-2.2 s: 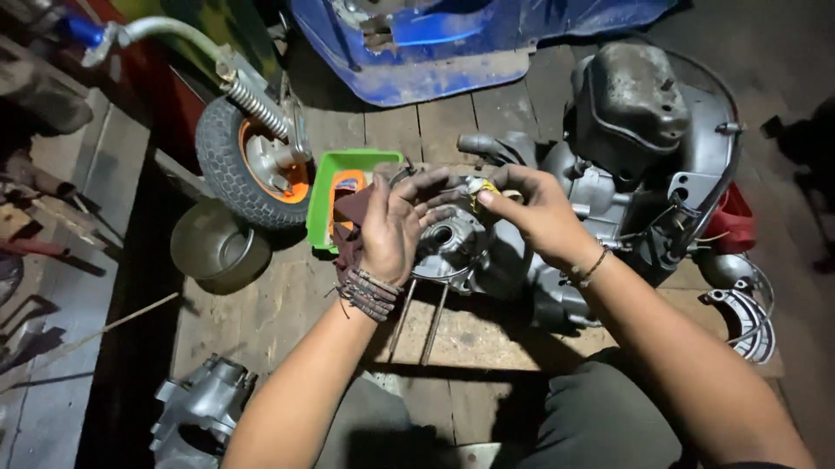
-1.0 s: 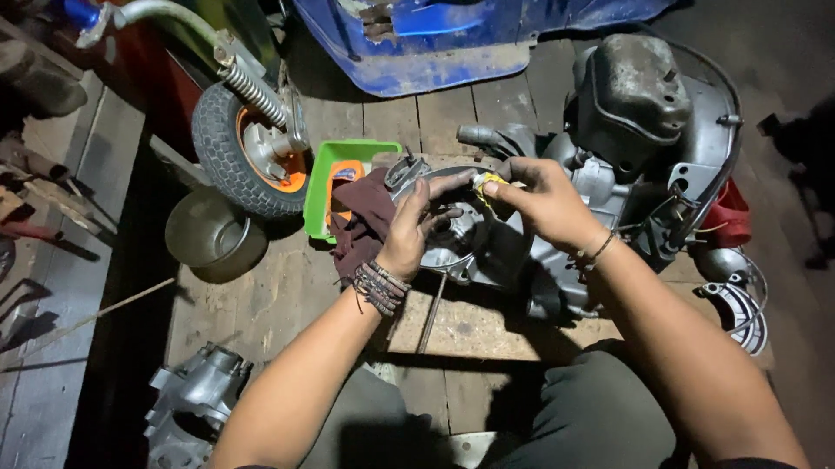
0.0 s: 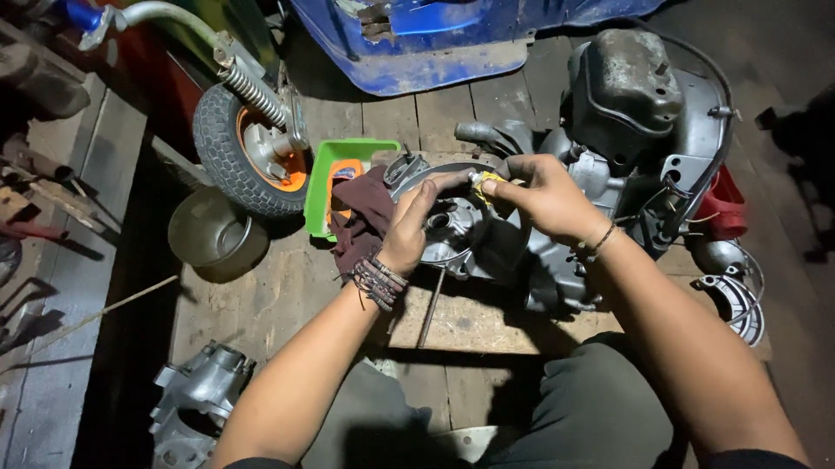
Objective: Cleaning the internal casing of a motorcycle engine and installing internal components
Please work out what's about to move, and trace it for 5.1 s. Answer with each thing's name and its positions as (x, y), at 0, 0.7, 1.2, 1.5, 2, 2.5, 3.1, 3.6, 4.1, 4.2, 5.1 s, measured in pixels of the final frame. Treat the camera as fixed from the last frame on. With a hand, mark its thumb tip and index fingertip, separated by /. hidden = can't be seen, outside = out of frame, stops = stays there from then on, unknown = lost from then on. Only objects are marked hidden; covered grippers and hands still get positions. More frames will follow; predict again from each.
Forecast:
small crumpled yellow tube: (484, 184) (497, 176) (506, 180) (504, 183) (500, 186) (494, 185) (498, 186) (494, 189) (481, 185) (478, 189) (483, 178)
left hand: (427, 180)/(470, 178) (437, 192)/(451, 200) (478, 251)/(462, 257) (480, 250)/(463, 258) (483, 235)/(468, 237) (491, 240)/(476, 245) (481, 256)/(461, 252) (496, 245)/(477, 241) (498, 242)/(480, 243) (483, 238)/(467, 242) (466, 236)/(460, 237)
right hand: (485, 187)/(492, 191) (495, 181)/(503, 182) (504, 181)/(511, 180) (503, 181)/(510, 180) (510, 183)/(515, 184) (490, 182)/(496, 187) (499, 185)/(505, 190) (492, 185)/(497, 187) (480, 185)/(485, 186) (474, 190)/(476, 188) (479, 181)/(482, 179)

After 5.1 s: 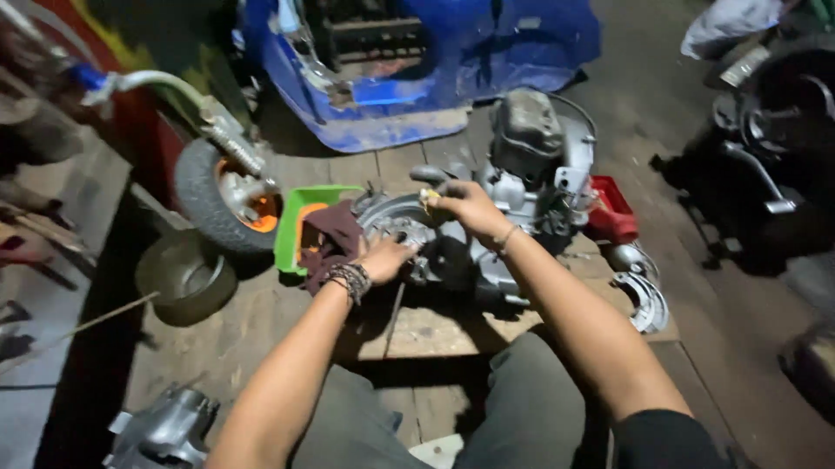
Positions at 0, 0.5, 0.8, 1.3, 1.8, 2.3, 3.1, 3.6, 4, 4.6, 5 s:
left hand: (420, 248)/(416, 253) (437, 258)/(416, 246) (423, 245)/(408, 255) (433, 258)/(418, 269) (445, 250)/(432, 262) (444, 244)/(441, 239) (449, 248)/(436, 248) (448, 257)/(438, 244) (438, 255)/(429, 249) (449, 267)/(432, 255) (448, 258)/(426, 251)
right hand: (426, 200)/(429, 200) (431, 215)/(436, 212) (442, 203)/(448, 205) (437, 195)/(442, 197) (426, 196)/(431, 196) (432, 196)/(436, 196) (433, 194)/(438, 195) (431, 199)/(438, 201) (432, 203)/(437, 202) (435, 200)/(441, 199) (441, 196)/(447, 194)

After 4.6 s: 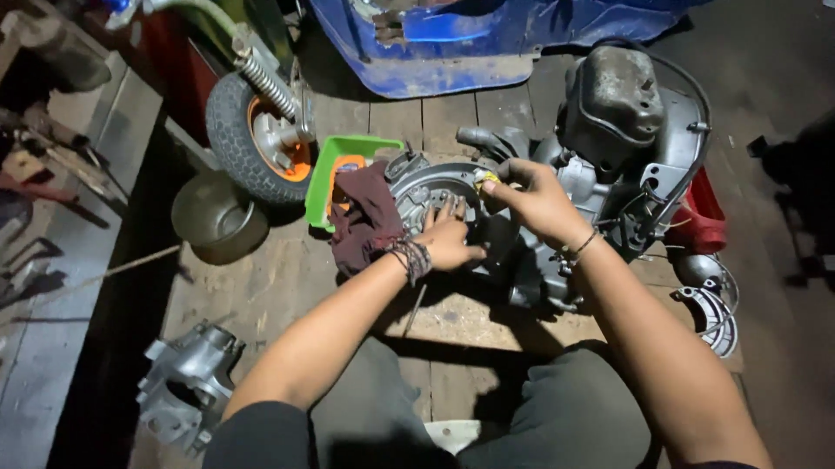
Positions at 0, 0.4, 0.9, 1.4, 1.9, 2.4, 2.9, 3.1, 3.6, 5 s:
small crumpled yellow tube: (487, 181) (492, 175) (486, 177) (474, 177) (478, 171) (477, 169) (477, 176) (480, 174) (483, 180) (497, 158)
left hand: (487, 254)/(470, 234) (487, 243)/(464, 229) (485, 240)/(465, 221) (480, 241)/(465, 223) (488, 234)/(464, 220) (480, 260)/(468, 242) (467, 247)/(463, 236) (466, 265)/(453, 245) (460, 265)/(446, 245) (458, 178)/(469, 171)
right hand: (484, 182)/(490, 181) (491, 179)/(499, 175) (482, 182)/(490, 179) (470, 176)/(477, 176) (473, 173)/(481, 174) (475, 172)/(479, 169) (473, 179)/(481, 177) (478, 173)/(484, 174) (482, 182)/(489, 179) (489, 159)/(497, 156)

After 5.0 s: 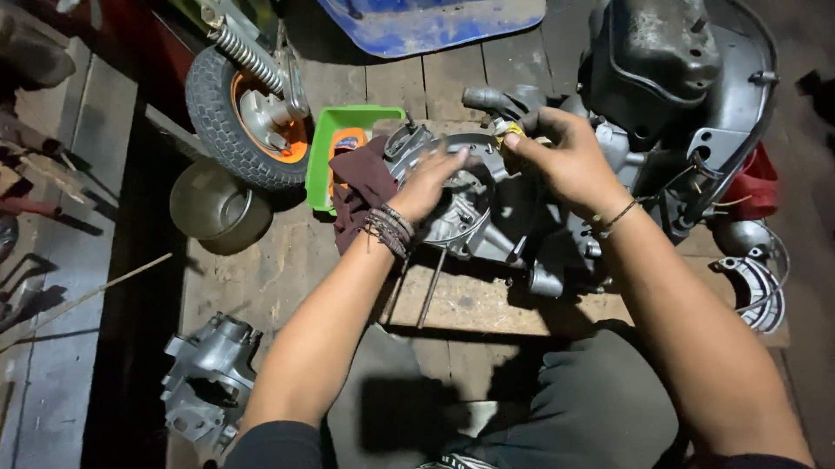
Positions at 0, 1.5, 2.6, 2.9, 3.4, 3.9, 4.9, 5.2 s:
small crumpled yellow tube: (509, 133) (509, 138) (506, 147) (498, 153) (502, 166) (499, 162) (498, 141) (502, 138)
left hand: (465, 158)/(478, 147) (500, 207)/(481, 209) (465, 217)/(472, 207) (494, 226)/(476, 218) (474, 238)/(457, 227) (476, 247)/(458, 232) (486, 192)/(481, 203) (500, 200)/(485, 207)
right hand: (500, 135)/(510, 131) (508, 142)/(514, 137) (501, 156)/(509, 150) (495, 161)/(502, 153) (495, 178)/(502, 170) (499, 169)/(505, 163) (495, 146)/(502, 138) (499, 143)/(506, 137)

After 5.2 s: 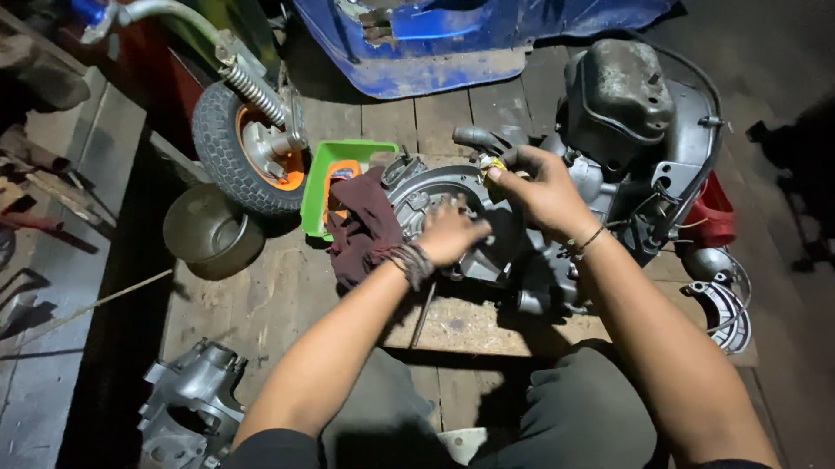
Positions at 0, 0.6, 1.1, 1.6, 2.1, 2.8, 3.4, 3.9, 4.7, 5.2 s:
small crumpled yellow tube: (492, 167) (491, 164) (484, 172) (487, 174) (487, 176) (488, 180) (517, 154) (511, 164) stops
left hand: (489, 224)/(475, 232) (385, 145)/(433, 137) (413, 162)/(469, 160) (423, 166)/(470, 162) (427, 166)/(471, 163) (440, 170)/(475, 166) (445, 167)/(466, 198) (482, 171)/(476, 211) (462, 161)/(468, 190) (485, 167)/(472, 193)
right hand: (489, 171)/(496, 167) (487, 168)/(494, 163) (481, 174)/(489, 172) (483, 176)/(492, 180) (483, 177)/(493, 184) (484, 184)/(494, 192) (514, 151)/(519, 155) (510, 158)/(516, 164) (508, 155)/(515, 163) (501, 161)/(509, 164)

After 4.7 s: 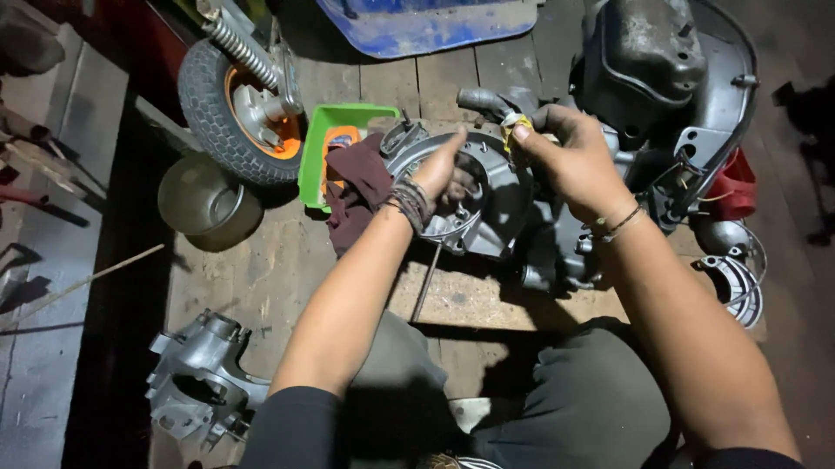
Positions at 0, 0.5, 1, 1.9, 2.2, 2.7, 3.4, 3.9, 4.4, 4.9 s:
small crumpled yellow tube: (518, 125) (513, 126) (516, 126) (513, 127) (519, 122) (517, 125) (504, 134) (500, 132) (499, 132) (504, 127)
left hand: (464, 126)/(470, 158) (488, 133)/(474, 161) (492, 124)/(478, 144) (471, 130)/(469, 150) (478, 140)/(475, 161) (469, 120)/(461, 141) (480, 132)/(474, 153) (494, 139)/(489, 167) (481, 152)/(480, 187) (464, 121)/(466, 147)
right hand: (513, 119)/(520, 127) (506, 125)/(515, 129) (508, 127)/(515, 130) (509, 124)/(515, 131) (518, 125)/(524, 132) (516, 120)/(523, 128) (492, 134)/(501, 142) (498, 136)/(503, 136) (498, 134)/(504, 132) (504, 129)/(511, 131)

